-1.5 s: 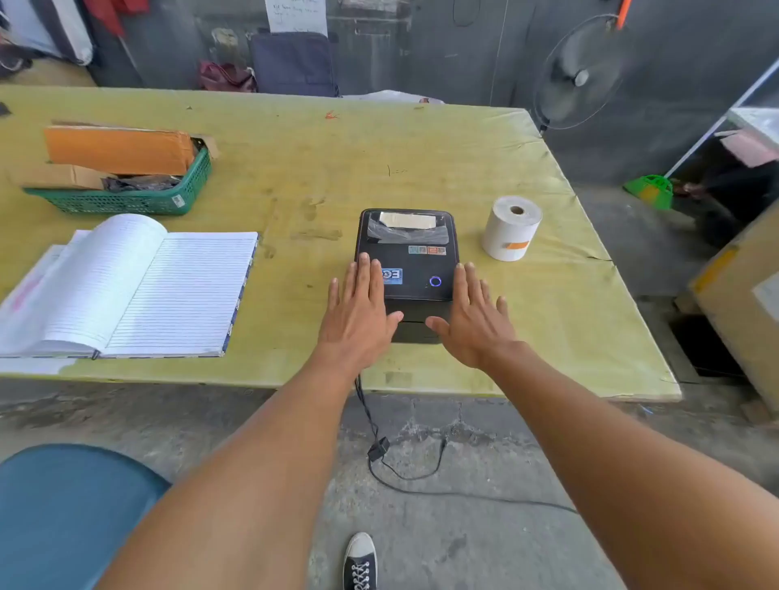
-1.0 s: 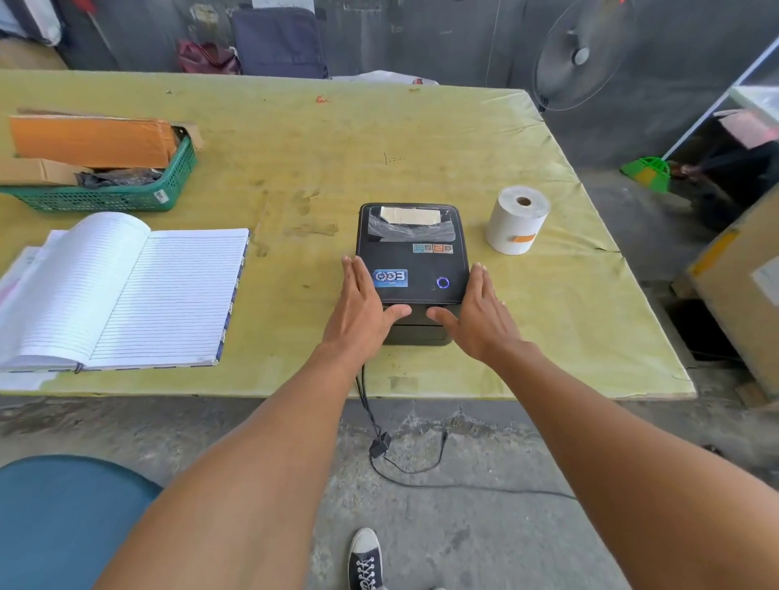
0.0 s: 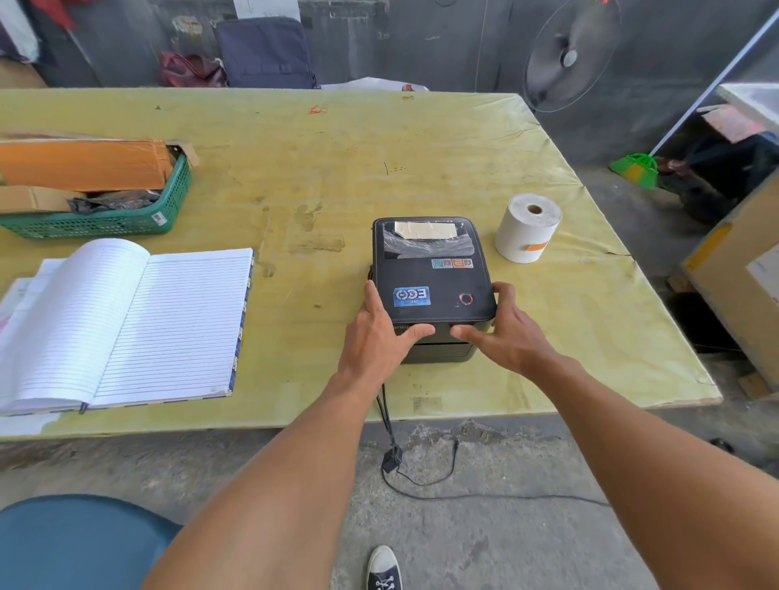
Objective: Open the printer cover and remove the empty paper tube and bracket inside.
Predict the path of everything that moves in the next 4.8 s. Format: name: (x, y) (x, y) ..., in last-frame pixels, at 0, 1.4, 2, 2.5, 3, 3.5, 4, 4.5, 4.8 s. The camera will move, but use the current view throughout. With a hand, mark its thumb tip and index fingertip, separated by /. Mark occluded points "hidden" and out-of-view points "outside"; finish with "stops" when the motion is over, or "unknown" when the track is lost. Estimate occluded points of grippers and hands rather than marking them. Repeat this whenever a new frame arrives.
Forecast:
black label printer cover: (432, 271) (425, 163) stops
empty brown cardboard tube: hidden (423, 261) (423, 261) (424, 262) (433, 223) (532, 238) (596, 260) (563, 290) (559, 292)
black plastic bracket spindle: hidden hidden hidden hidden hidden hidden (628, 255) (590, 282) (584, 283)
flat black bracket end plate: hidden (456, 257) (456, 257) (457, 253) (472, 216) (585, 239) (711, 259) (665, 281) (661, 278)
flat black bracket end plate: hidden (391, 256) (391, 256) (394, 256) (399, 213) (485, 229) (556, 254) (531, 287) (526, 291)
left hand: (432, 322)/(362, 276) (402, 121)/(381, 159) (360, 210)/(366, 203) (402, 272)/(395, 255) (414, 204)/(408, 221) (518, 226)/(501, 228) (575, 251)/(566, 252) (546, 286)/(537, 289) (544, 287)/(531, 290)
right hand: (451, 327)/(486, 294) (450, 117)/(474, 164) (500, 154)/(490, 183) (446, 277)/(446, 257) (457, 233)/(462, 228) (559, 242)/(549, 248) (646, 271)/(654, 282) (605, 313)/(617, 307) (595, 313)/(615, 303)

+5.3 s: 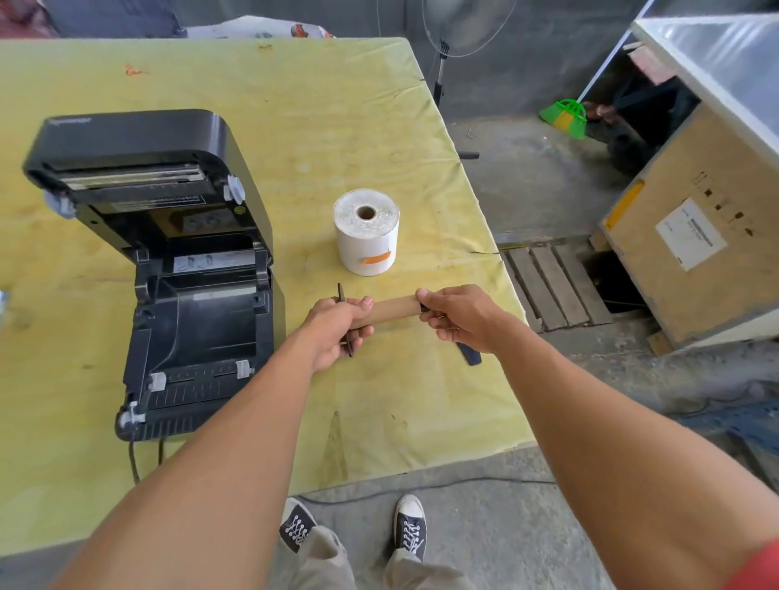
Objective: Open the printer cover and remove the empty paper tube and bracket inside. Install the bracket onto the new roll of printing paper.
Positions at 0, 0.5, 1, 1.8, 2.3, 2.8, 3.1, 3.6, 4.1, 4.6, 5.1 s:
white printing paper roll: (366, 231) (366, 231) (366, 231) (366, 231) (366, 231) (366, 231) (366, 231) (366, 231) (373, 230) (369, 217) (388, 209)
empty brown cardboard tube: (387, 310) (367, 314) (356, 318) (399, 360) (387, 370) stops
black plastic bracket spindle: (399, 309) (443, 350) (431, 360) stops
flat black bracket end plate: (346, 320) (326, 328) (313, 331) (345, 352) (344, 380) stops
small orange tape strip: (375, 259) (375, 259) (375, 259) (375, 259) (375, 259) (375, 259) (375, 259) (375, 259) (375, 236) (376, 212) (390, 180)
left hand: (375, 304)/(368, 306) (353, 311)/(349, 314) (342, 313)/(335, 317) (349, 349)/(348, 344) (348, 380)/(331, 348) (333, 358)/(323, 337) (318, 309)/(315, 289) (347, 245)/(345, 210) (389, 242)/(366, 232) (363, 189)/(357, 205) (364, 183)/(369, 196)
right hand: (415, 294)/(418, 312) (448, 302)/(451, 304) (407, 288)/(421, 294) (379, 338)/(387, 334) (366, 352)/(382, 333) (369, 339)/(388, 324) (385, 290)/(404, 290) (404, 254)/(410, 240) (397, 267)/(395, 232) (376, 214)/(381, 195) (387, 173)/(393, 175)

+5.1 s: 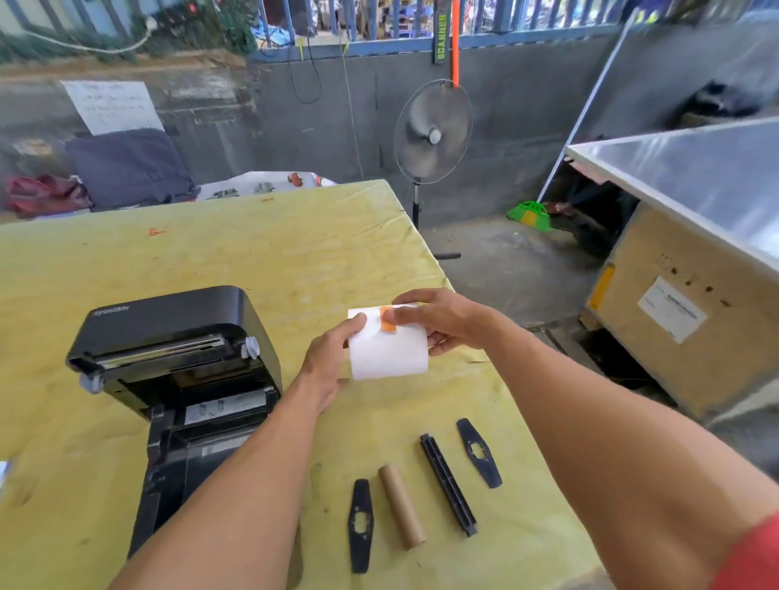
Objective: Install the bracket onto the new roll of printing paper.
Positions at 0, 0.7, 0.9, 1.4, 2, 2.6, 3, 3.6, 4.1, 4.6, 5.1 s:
white printing paper roll: (388, 342) (371, 367) (366, 364) (361, 354) (370, 348) (360, 361) (350, 351) (339, 345) (343, 348) (361, 351) (378, 357)
black plastic bracket spindle: (448, 484) (448, 484) (448, 484) (448, 484) (448, 484) (450, 484) (436, 333) (419, 320) (400, 328) (402, 339) (413, 349)
small orange tape strip: (388, 319) (370, 321) (386, 288) (409, 348) (417, 372) stops
left hand: (365, 321)/(370, 330) (343, 336)/(348, 347) (339, 337)/(345, 347) (338, 334)/(343, 342) (346, 329)/(349, 339) (329, 338)/(334, 350) (318, 325)/(326, 339) (302, 319)/(313, 335) (307, 320)/(316, 340) (329, 324)/(335, 343) (351, 331)/(354, 349)
right hand: (385, 314)/(390, 311) (386, 315)/(381, 322) (392, 287)/(394, 296) (425, 351)/(408, 354) (435, 390)/(428, 394) (429, 463)/(429, 434) (448, 318)/(468, 307) (439, 304)/(467, 301) (413, 308)/(423, 308) (408, 332)/(398, 336) (415, 343)/(407, 349)

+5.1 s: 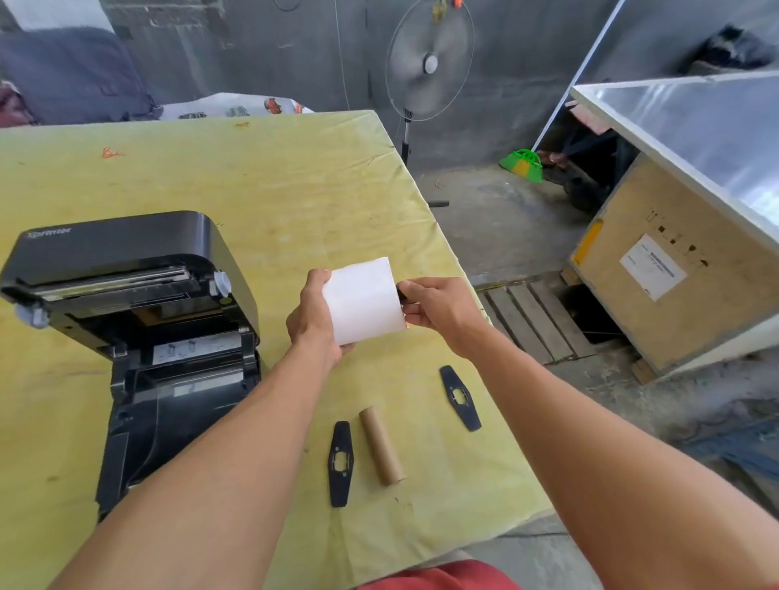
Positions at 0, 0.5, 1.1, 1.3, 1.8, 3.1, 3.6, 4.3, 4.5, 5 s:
white printing paper roll: (363, 300) (365, 306) (364, 317) (366, 314) (354, 312) (323, 306) (339, 305) (383, 288) (383, 297) (405, 331)
black plastic bracket spindle: (400, 293) (403, 298) (403, 311) (404, 308) (394, 306) hidden (388, 301) (372, 318) (368, 322) (358, 333)
flat black bracket end plate: (460, 397) (460, 397) (459, 391) (458, 387) (443, 360) (367, 301) (383, 302) (427, 270) (424, 271) (452, 297)
left hand: (335, 272)/(337, 291) (338, 278)/(340, 296) (339, 289)/(341, 305) (340, 286)/(342, 302) (327, 282)/(331, 299) (287, 270)/(294, 290) (306, 267)/(311, 288) (360, 252)/(350, 267) (354, 260)/(349, 280) (335, 331)/(333, 339)
right hand: (404, 287)/(394, 293) (440, 363)/(449, 345) (449, 391)/(463, 395) (445, 373)/(470, 388) (439, 350)/(446, 357) (374, 304)/(364, 299) (372, 262)/(372, 285) (390, 253)/(395, 258) (391, 265)/(389, 272) (415, 299)/(411, 302)

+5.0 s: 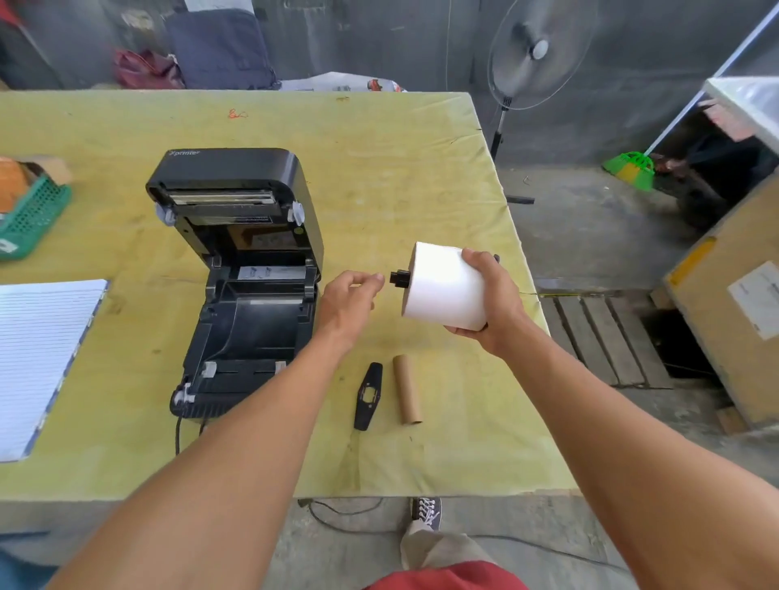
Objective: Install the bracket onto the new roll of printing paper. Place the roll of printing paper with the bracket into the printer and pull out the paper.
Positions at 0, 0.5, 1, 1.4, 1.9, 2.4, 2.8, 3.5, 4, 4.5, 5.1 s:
white printing paper roll: (446, 287) (464, 318) (472, 312) (469, 317) (449, 298) (421, 295) (418, 296) (400, 302) (314, 314) (253, 266) (239, 276)
black plastic bracket spindle: (402, 279) (416, 305) (427, 302) (421, 310) (396, 291) (369, 291) hidden hidden hidden hidden hidden
flat black bracket end plate: (497, 263) (523, 294) (527, 288) (522, 291) (504, 267) (485, 265) (482, 264) (466, 267) (374, 303) (302, 247) (284, 276)
flat black bracket end plate: (369, 395) (370, 395) (375, 383) (369, 389) (369, 298) (362, 291) (361, 293) (351, 299) hidden hidden hidden
left hand: (382, 273)/(379, 283) (379, 385)/(363, 371) (362, 389)/(366, 389) (387, 385)/(366, 389) (373, 308)/(369, 282) (360, 306)/(361, 272) (358, 306)/(358, 271) (353, 280)/(362, 279) (272, 296)/(283, 288) (207, 251)/(223, 253) (200, 250)/(214, 249)
right hand: (459, 257)/(457, 263) (481, 290)/(476, 292) (487, 284)/(482, 290) (484, 287)/(479, 291) (461, 265)/(458, 270) (432, 260)/(432, 264) (427, 261)/(429, 262) (414, 262)/(417, 265) (342, 266)/(361, 269) (294, 233)/(286, 236) (292, 279)/(297, 269)

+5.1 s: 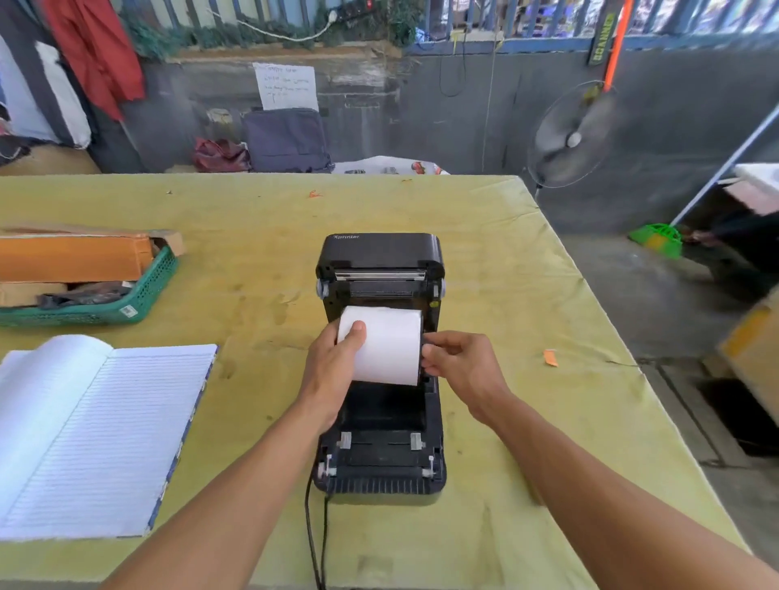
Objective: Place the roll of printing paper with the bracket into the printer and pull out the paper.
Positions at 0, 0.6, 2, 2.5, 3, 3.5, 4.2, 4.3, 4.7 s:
white printing paper roll: (381, 346) (386, 363) (382, 380) stops
flat black bracket end plate: (424, 347) (426, 365) (421, 377) (421, 377) hidden hidden hidden hidden hidden
left hand: (358, 322)/(362, 320) (361, 345)/(359, 335) (361, 367)/(360, 365) (359, 370)/(359, 369) (364, 372)/(366, 343) (366, 374)/(372, 342) (357, 410)/(352, 408) (353, 412)/(349, 413) (341, 441)/(343, 444)
right hand: (428, 350)/(427, 340) (433, 372)/(420, 362) (429, 379)/(424, 371) (435, 371)/(420, 369) (389, 383)/(395, 359) (389, 383)/(394, 358) (401, 427)/(413, 427) (404, 430)/(413, 432) (412, 460)/(404, 450)

